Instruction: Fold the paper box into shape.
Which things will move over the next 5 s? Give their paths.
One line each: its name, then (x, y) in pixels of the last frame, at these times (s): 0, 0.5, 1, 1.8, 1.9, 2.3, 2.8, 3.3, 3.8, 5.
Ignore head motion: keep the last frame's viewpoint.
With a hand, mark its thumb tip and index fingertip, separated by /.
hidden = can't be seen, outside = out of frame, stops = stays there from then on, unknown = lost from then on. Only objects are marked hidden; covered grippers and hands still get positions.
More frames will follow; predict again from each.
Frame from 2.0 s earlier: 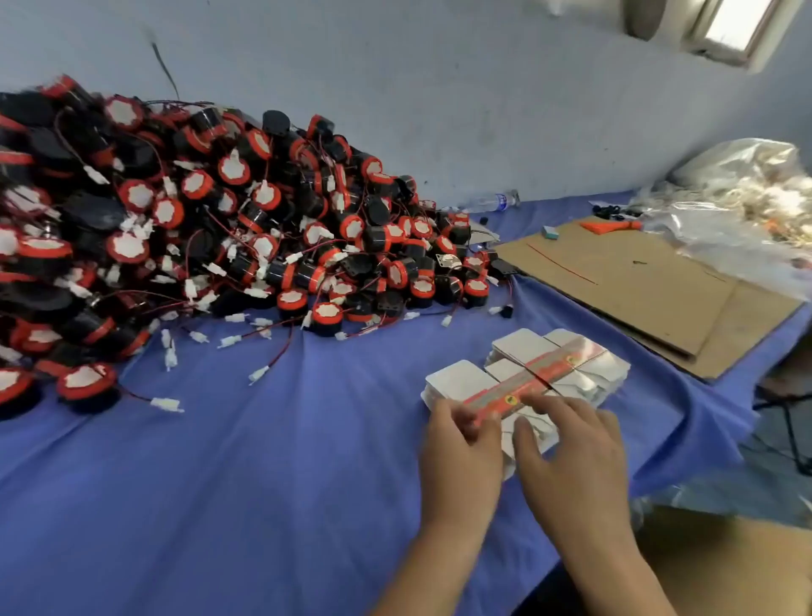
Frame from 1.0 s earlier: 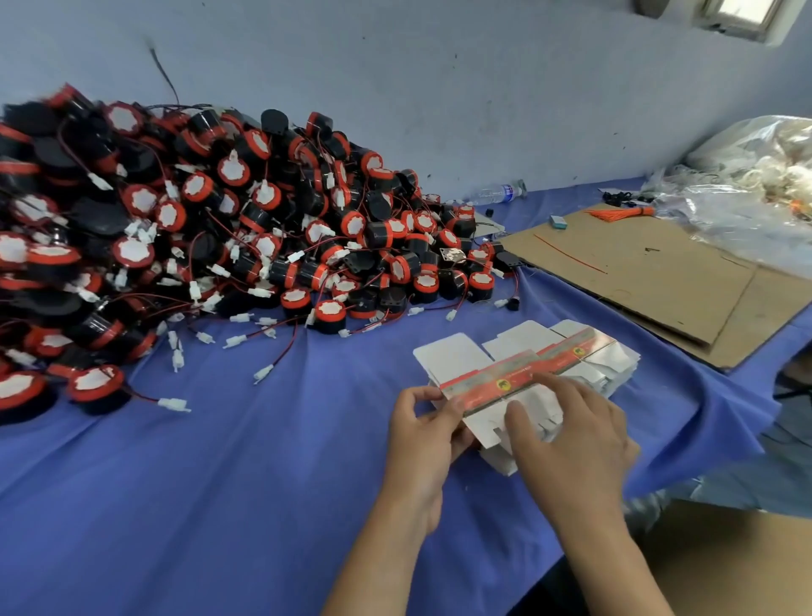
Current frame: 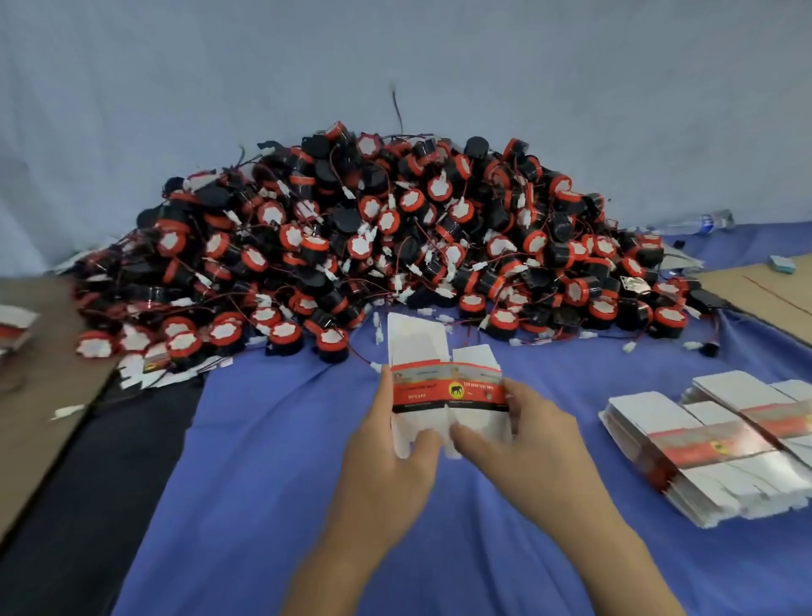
red and white paper box: (448, 387) (374, 408) (380, 407) (392, 451) (390, 452) (373, 443) (375, 421) (381, 430) (394, 434) (399, 429)
left hand: (431, 422)/(410, 356) (396, 495)/(351, 372) (341, 473)/(337, 377) (371, 532)/(359, 409) (363, 537)/(358, 403) (345, 452)/(333, 390) (358, 440)/(343, 393) (329, 427)/(343, 396) (357, 478)/(362, 438) (409, 500)/(368, 404)
right hand: (450, 430)/(462, 399) (386, 396)/(377, 372) (434, 413)/(392, 397) (389, 430)/(377, 415) (391, 428)/(380, 413) (410, 416)/(372, 384) (399, 424)/(397, 393) (375, 462)/(403, 394) (371, 468)/(382, 415) (372, 509)/(392, 379)

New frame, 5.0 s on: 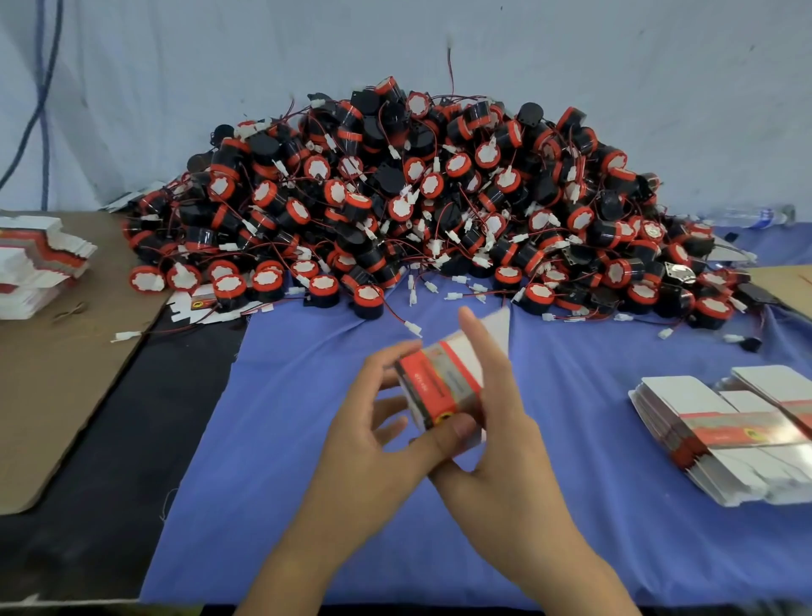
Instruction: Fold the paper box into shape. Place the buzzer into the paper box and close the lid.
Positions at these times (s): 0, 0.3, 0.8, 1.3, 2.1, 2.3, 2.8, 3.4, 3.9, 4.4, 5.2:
red and white paper box: (447, 377) (429, 355) (425, 429) (434, 424) (428, 456) (428, 456) (428, 456) (428, 456) (428, 456) (423, 447) (421, 445)
red and black wired buzzer: (368, 301) (368, 301) (368, 301) (368, 301) (368, 301) (368, 301) (362, 297) (409, 327) (423, 426) (419, 440) (415, 443)
left hand: (468, 431)/(429, 345) (422, 418)/(398, 350) (407, 484)/(410, 421) (397, 327)/(386, 330) (345, 392)/(345, 376) (357, 334)/(353, 316) (383, 308)/(366, 288) (425, 365)/(416, 300) (427, 462)/(433, 425) (405, 472)/(424, 451) (382, 446)/(376, 427)
right hand: (422, 441)/(462, 319) (438, 419)/(527, 315) (439, 469)/(453, 440) (456, 387)/(467, 375) (508, 371)/(472, 375) (404, 315)/(389, 328) (393, 315)/(370, 302) (460, 281)/(447, 289) (447, 379)/(462, 384) (434, 404)/(441, 399) (401, 443)/(387, 446)

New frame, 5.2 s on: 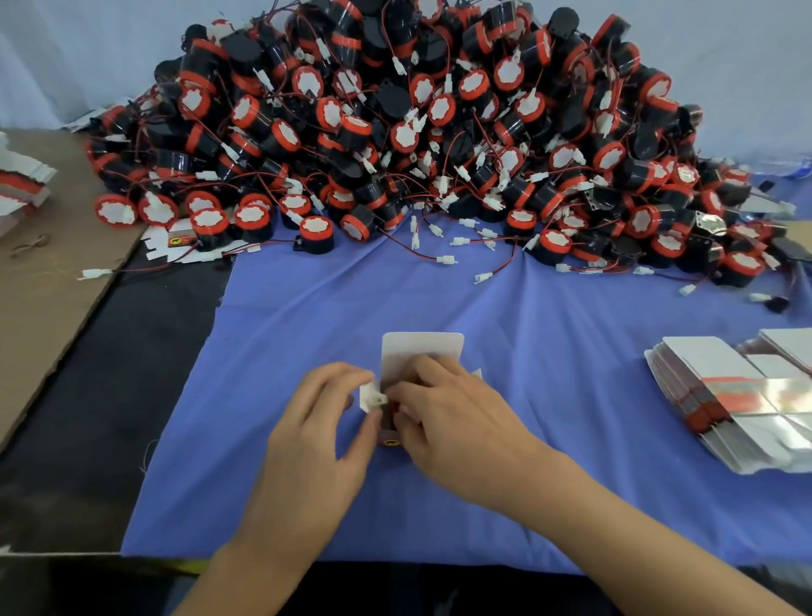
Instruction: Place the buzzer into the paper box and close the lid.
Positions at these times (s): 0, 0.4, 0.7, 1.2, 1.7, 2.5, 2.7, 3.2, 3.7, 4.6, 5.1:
red and white paper box: (419, 400) (419, 401) (418, 403) (418, 403) (415, 408) (418, 412) (420, 413) (417, 412) (416, 412) (426, 407) (624, 267)
left hand: (378, 406)/(372, 385) (384, 433)/(382, 431) (390, 397)/(385, 406) (407, 413)/(395, 434) (396, 414)/(402, 401) (400, 435)/(403, 392) (396, 426)/(408, 390) (393, 423)/(399, 401) (381, 447)/(394, 414) (399, 417)/(398, 402) (594, 292)/(616, 255)
right hand: (399, 402)/(384, 404) (405, 408)/(397, 405) (413, 407)/(406, 408) (414, 428)/(457, 386) (450, 407)/(444, 400) (446, 443)/(439, 390) (446, 433)/(433, 395) (451, 426)/(434, 400) (459, 425)/(444, 415) (460, 450)/(449, 407) (642, 285)/(624, 262)

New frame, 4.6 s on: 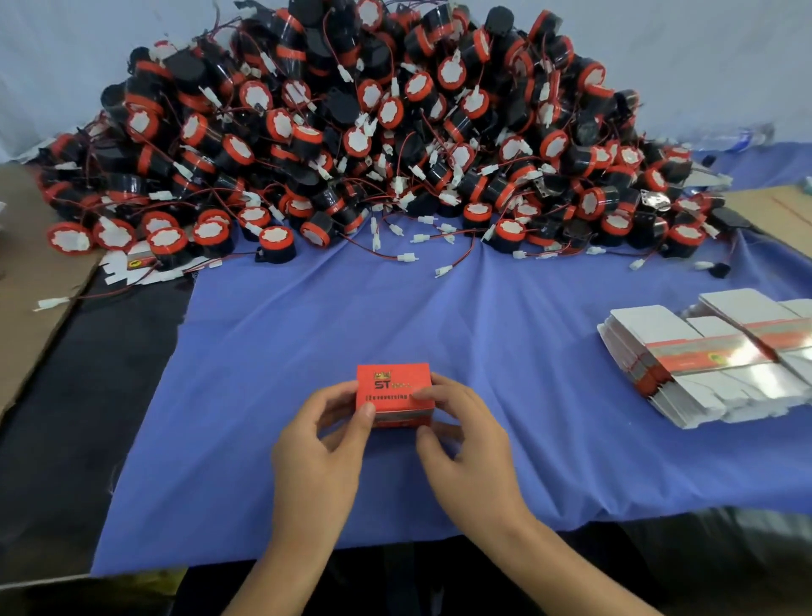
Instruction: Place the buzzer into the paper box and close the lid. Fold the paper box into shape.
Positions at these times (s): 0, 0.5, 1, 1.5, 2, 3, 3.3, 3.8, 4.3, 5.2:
red and white paper box: (395, 394) (574, 244) (600, 246) (602, 254) stops
red and white paper box: (700, 354) (700, 354) (700, 354) (700, 354) (695, 354) (430, 330) (376, 363) (377, 364) (396, 426) (366, 429)
left hand: (368, 405)/(366, 390) (547, 270)/(563, 233) (586, 272)/(599, 251) (661, 313)/(647, 313) (688, 376)/(669, 374) (383, 363)/(385, 323) (379, 396)/(354, 342) (362, 422)/(327, 343) (343, 493)/(374, 360) (350, 424)/(341, 374)
right hand: (429, 430)/(413, 390) (592, 259)/(574, 239) (621, 251)/(631, 244) (700, 294)/(680, 292) (710, 390)/(697, 378) (458, 372)/(466, 324) (406, 366)/(413, 316) (442, 356)/(401, 347) (426, 416)/(401, 365) (422, 410)/(372, 370)

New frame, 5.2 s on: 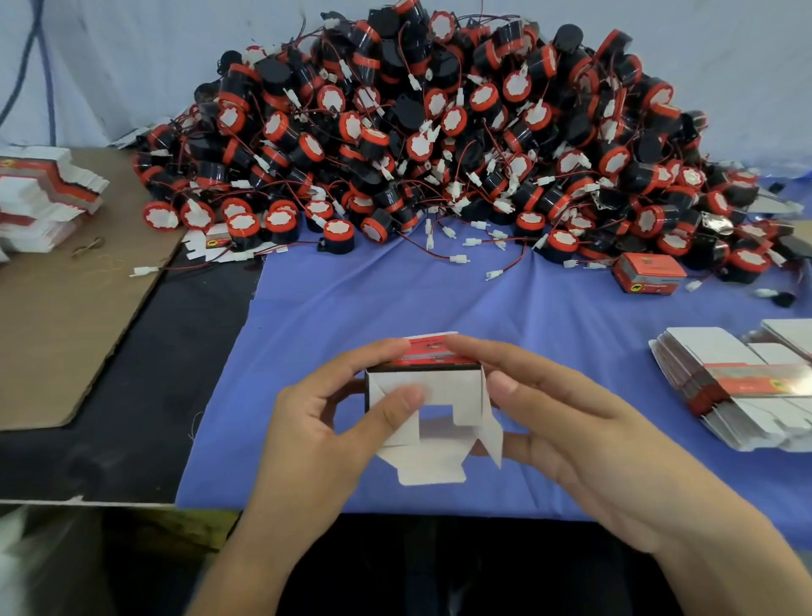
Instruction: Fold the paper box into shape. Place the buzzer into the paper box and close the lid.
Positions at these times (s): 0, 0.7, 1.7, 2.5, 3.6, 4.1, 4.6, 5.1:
red and white paper box: (429, 406) (420, 395) (438, 380) (461, 388) (446, 400) stops
red and black wired buzzer: (377, 226) (377, 226) (377, 226) (377, 226) (377, 226) (377, 226) (380, 224) (406, 206)
left hand: (419, 398)/(412, 353) (412, 396)/(398, 333) (420, 414)/(441, 393) (434, 402)/(433, 349) (433, 459)/(414, 375) (384, 279)/(379, 260) (376, 233)/(366, 209) (430, 225)/(398, 190)
right hand: (491, 388)/(446, 350) (452, 390)/(480, 375) (435, 419)/(463, 349) (447, 435)/(527, 322) (467, 447)/(484, 388) (438, 254)/(426, 254) (395, 242)/(396, 214) (444, 201)/(467, 195)

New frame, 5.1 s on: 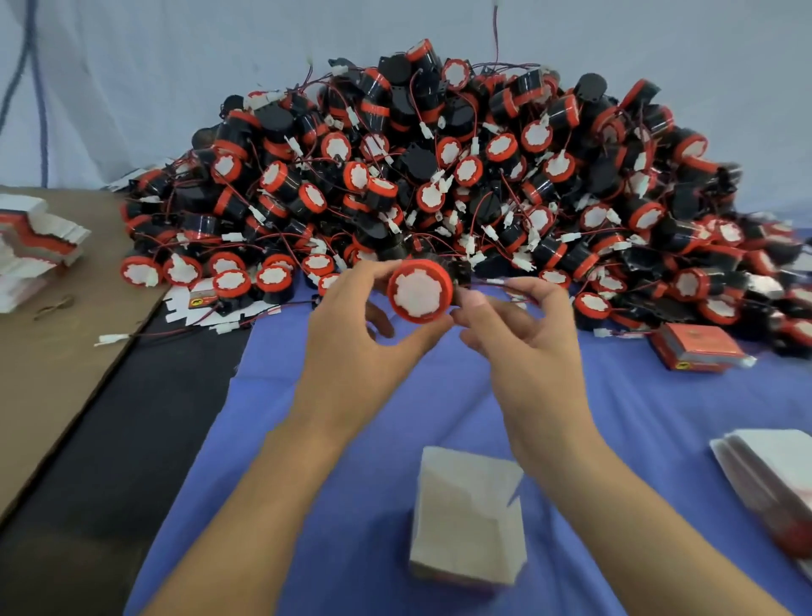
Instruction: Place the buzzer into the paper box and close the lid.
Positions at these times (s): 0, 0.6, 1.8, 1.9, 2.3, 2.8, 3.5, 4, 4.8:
red and white paper box: (467, 523) (467, 523) (456, 518) (457, 516) (457, 512) (457, 515) (458, 510) (462, 519) (471, 543)
red and black wired buzzer: (420, 291) (456, 522) (437, 568) (436, 566) (436, 564) (436, 562) (455, 552) (467, 545) hidden
left hand: (451, 318)/(410, 270) (487, 563)/(462, 487) (433, 609)/(474, 578) (448, 609)/(474, 556) (420, 600)/(437, 583) (424, 562)/(414, 512) (418, 551)/(422, 526) (427, 546)/(430, 556) (452, 600)/(446, 547)
right hand: (470, 289)/(499, 280) (660, 441)/outside (452, 530)/(449, 544) (439, 518)/(433, 528) (437, 535)/(449, 570) (448, 558)/(421, 542) (433, 564)/(405, 552) (574, 508)/(582, 488) (519, 578)/(486, 543)

